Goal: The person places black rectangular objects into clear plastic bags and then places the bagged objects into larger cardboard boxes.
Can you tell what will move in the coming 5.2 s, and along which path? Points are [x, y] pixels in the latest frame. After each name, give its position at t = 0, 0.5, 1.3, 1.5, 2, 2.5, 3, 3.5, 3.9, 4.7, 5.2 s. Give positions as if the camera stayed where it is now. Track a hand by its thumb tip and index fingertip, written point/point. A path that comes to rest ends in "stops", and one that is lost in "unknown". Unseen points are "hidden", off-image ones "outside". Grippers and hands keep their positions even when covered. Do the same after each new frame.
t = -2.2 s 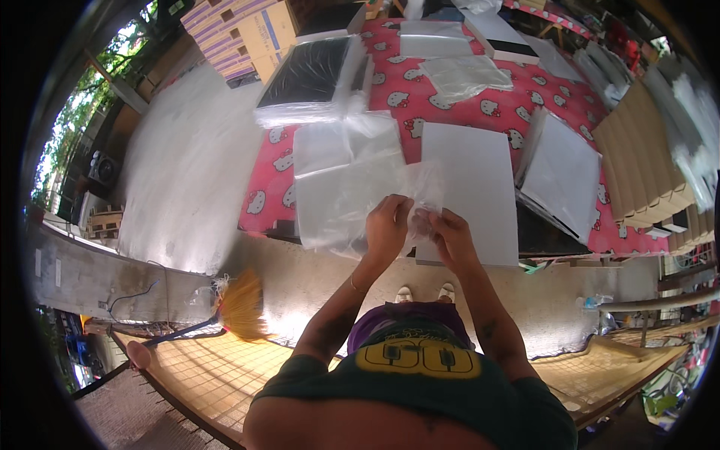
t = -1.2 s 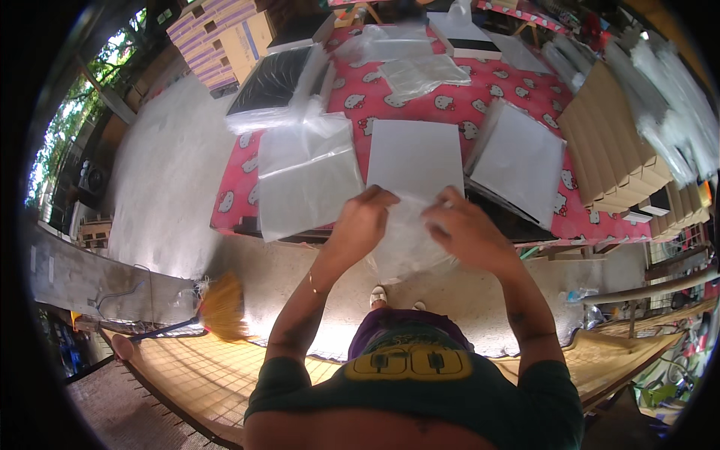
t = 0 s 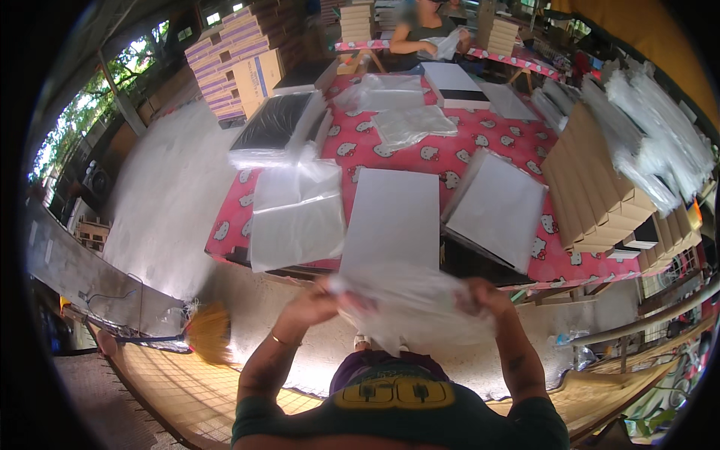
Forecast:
black and white rectangular board: [394, 223] [394, 223] [380, 240] [373, 216] [388, 174] [393, 125] [502, 154] [497, 204] [486, 203] stops
clear plastic bag: [407, 304] [385, 309] [377, 282] [358, 217] [384, 172] [391, 123] [502, 152] [497, 203] [486, 203] stops
clear plastic bag: hidden hidden hidden hidden hidden hidden hidden [298, 209] [297, 210] [346, 243] [395, 236]
left hand: [359, 308]/[374, 307] [319, 292]/[328, 288] [316, 273]/[313, 271] [276, 207]/[289, 192] [322, 223]/[328, 219] [342, 161]/[345, 152] [444, 209]/[448, 221] [318, 236]/[316, 230] [306, 220]/[306, 223] [300, 228]/[304, 230] [323, 226]/[320, 218]
right hand: [485, 284]/[464, 296] [457, 319]/[452, 318] [464, 289]/[459, 273] [481, 222]/[467, 201] [441, 235]/[438, 232] [463, 233]/[459, 228] [535, 222]/[532, 214] [525, 246]/[522, 255] [396, 237]/[389, 237] [414, 238]/[406, 239] [421, 233]/[420, 219]

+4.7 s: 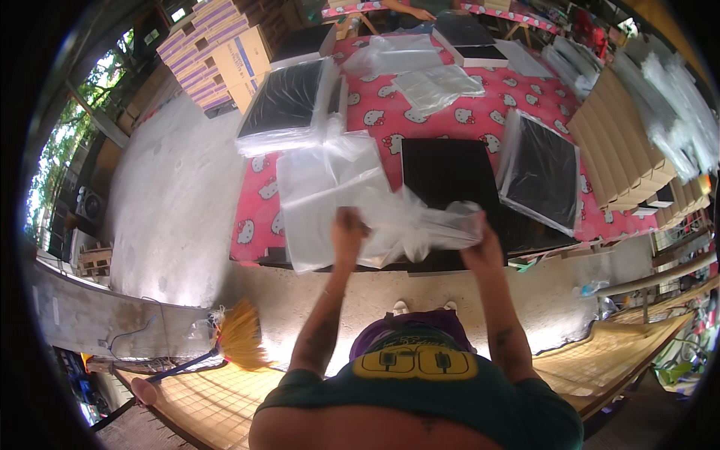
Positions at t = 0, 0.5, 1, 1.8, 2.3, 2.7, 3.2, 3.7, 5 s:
black and white rectangular board: [448, 189] [448, 189] [448, 189] [448, 189] [448, 189] [448, 189] [448, 189] [441, 204] [448, 143]
clear plastic bag: [411, 225] [479, 215] [467, 238] [483, 189] [520, 252] [477, 253] [438, 263] [452, 276] [448, 142]
left hand: [351, 214]/[356, 216] [379, 209]/[370, 199] [436, 221]/[434, 216] [427, 221]/[428, 200] [462, 254]/[451, 260] [434, 245]/[443, 251] [387, 247]/[395, 245] [402, 277]/[395, 256] [379, 203]/[387, 198]
right hand: [486, 212]/[479, 214] [511, 211]/[504, 195] [504, 238]/[492, 215] [537, 204]/[539, 177] [569, 220]/[552, 231] [530, 246]/[519, 249] [499, 282]/[489, 269] [502, 278]/[502, 255] [505, 202]/[499, 203]

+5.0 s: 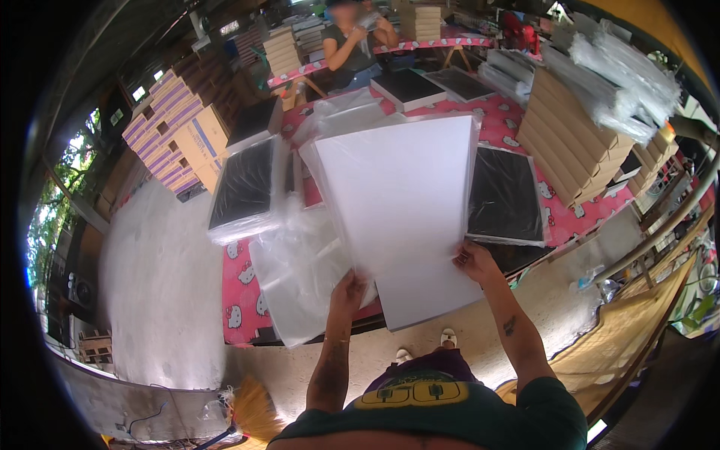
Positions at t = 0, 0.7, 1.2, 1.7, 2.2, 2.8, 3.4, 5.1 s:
black and white rectangular board: [399, 197] [493, 178] [490, 191] [497, 192] stops
clear plastic bag: [399, 197] [491, 180] [489, 193] [497, 192] stops
clear plastic bag: hidden hidden [308, 274] [308, 274] [338, 274] [379, 280] [399, 289] [401, 314]
left hand: [348, 271]/[354, 265] [447, 210]/[453, 213] [461, 229]/[458, 224] [317, 301]/[301, 291] [339, 283]/[330, 271] [336, 275]/[336, 274] [366, 277]/[364, 275] [336, 304]/[354, 302]
right hand: [466, 238]/[461, 240] [528, 211]/[527, 209] [533, 240]/[534, 237] [455, 254]/[454, 249] [365, 275]/[354, 274] [421, 281]/[413, 274] [438, 289]/[432, 285] [464, 330]/[455, 328]

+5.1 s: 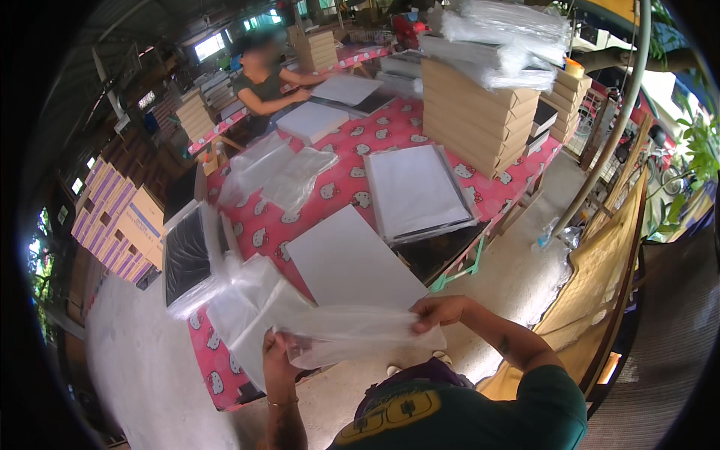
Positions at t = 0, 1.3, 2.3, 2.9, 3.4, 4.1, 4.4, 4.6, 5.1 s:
black and white rectangular board: [354, 264] [366, 285] [325, 249] [366, 147] [410, 189] stops
clear plastic bag: [354, 334] [397, 329] [325, 249] [366, 147] [410, 189] stops
clear plastic bag: hidden hidden hidden hidden [266, 309] [262, 326] [259, 324] [267, 328] [398, 261]
left hand: [285, 342]/[301, 336] [348, 357]/[346, 353] [297, 298]/[290, 287] [349, 196]/[353, 198] [385, 229]/[385, 227] [287, 349]/[284, 349] [287, 334]/[286, 327] [288, 333]/[288, 331] [185, 356]/[181, 357]
right hand: [415, 329]/[408, 331] [448, 298]/[442, 287] [374, 242]/[371, 237] [447, 169]/[442, 166] [452, 208]/[461, 191] [351, 264]/[347, 255] [293, 338]/[292, 344] [300, 330]/[298, 333] [448, 210]/[439, 215]

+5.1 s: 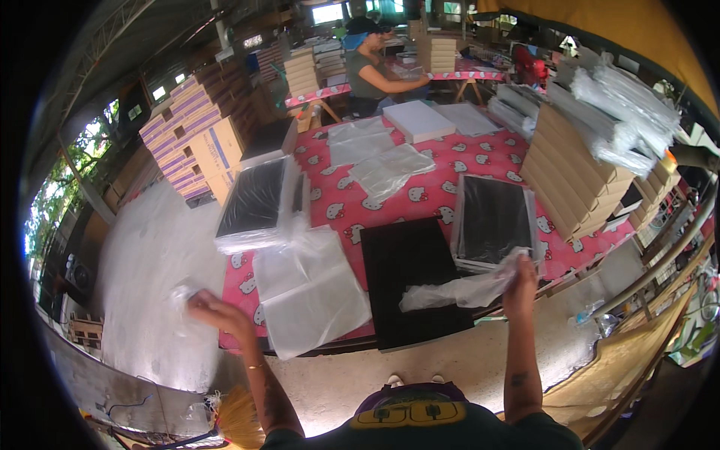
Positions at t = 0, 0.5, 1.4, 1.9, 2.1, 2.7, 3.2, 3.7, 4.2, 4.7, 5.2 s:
black and white rectangular board: [412, 279] [412, 279] [412, 279] [412, 279] [412, 279] [412, 279] [412, 279] [412, 279] [411, 280] [422, 307] [378, 222]
clear plastic bag: [467, 288] [434, 309] [473, 325] [452, 315] [495, 322] [438, 331] [462, 320] [416, 348] [422, 342] [422, 307] [378, 222]
left hand: [217, 291]/[212, 290] [415, 306]/[413, 310] [448, 330]/[461, 310] [415, 344]/[405, 337] [442, 357]/[434, 352] [382, 326]/[404, 321] [416, 356]/[427, 350] [370, 351]/[376, 341] [372, 355]/[369, 337] [315, 311]/[323, 284] [319, 267]/[322, 260]
right hand: [526, 258]/[516, 259] [443, 306]/[437, 305] [499, 308]/[492, 301] [498, 315]/[504, 304] [530, 281]/[508, 288] [500, 312]/[490, 314] [504, 281]/[494, 285] [476, 338]/[469, 329] [472, 338]/[473, 317] [519, 287]/[503, 261] [452, 235]/[445, 237]

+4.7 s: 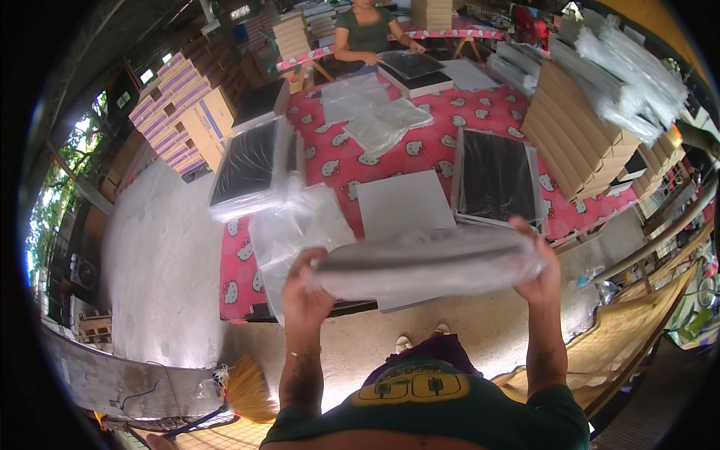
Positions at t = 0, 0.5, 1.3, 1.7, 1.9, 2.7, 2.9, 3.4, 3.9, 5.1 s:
black and white rectangular board: [425, 264] [378, 174] [401, 126] [502, 153] [500, 167] [496, 179] stops
clear plastic bag: [425, 264] [378, 176] [400, 127] [500, 154] [498, 168] [496, 179] stops
clear plastic bag: hidden hidden hidden hidden hidden [308, 250] [308, 250] [308, 250] [313, 257] [379, 231]
left hand: [312, 272]/[319, 242] [317, 225]/[320, 217] [367, 162]/[369, 159] [466, 188]/[467, 195] [460, 194]/[463, 198] [461, 213]/[457, 209] [420, 216]/[421, 206] [283, 267]/[268, 246] [286, 232]/[283, 241] [386, 248]/[374, 237]
right hand: [528, 246]/[510, 216] [455, 189]/[448, 190] [493, 213]/[486, 213] [529, 205]/[531, 199] [526, 210]/[527, 206] [514, 231]/[517, 222] [517, 232]/[520, 224] [357, 286]/[358, 265] [376, 246]/[377, 232] [433, 245]/[416, 252]

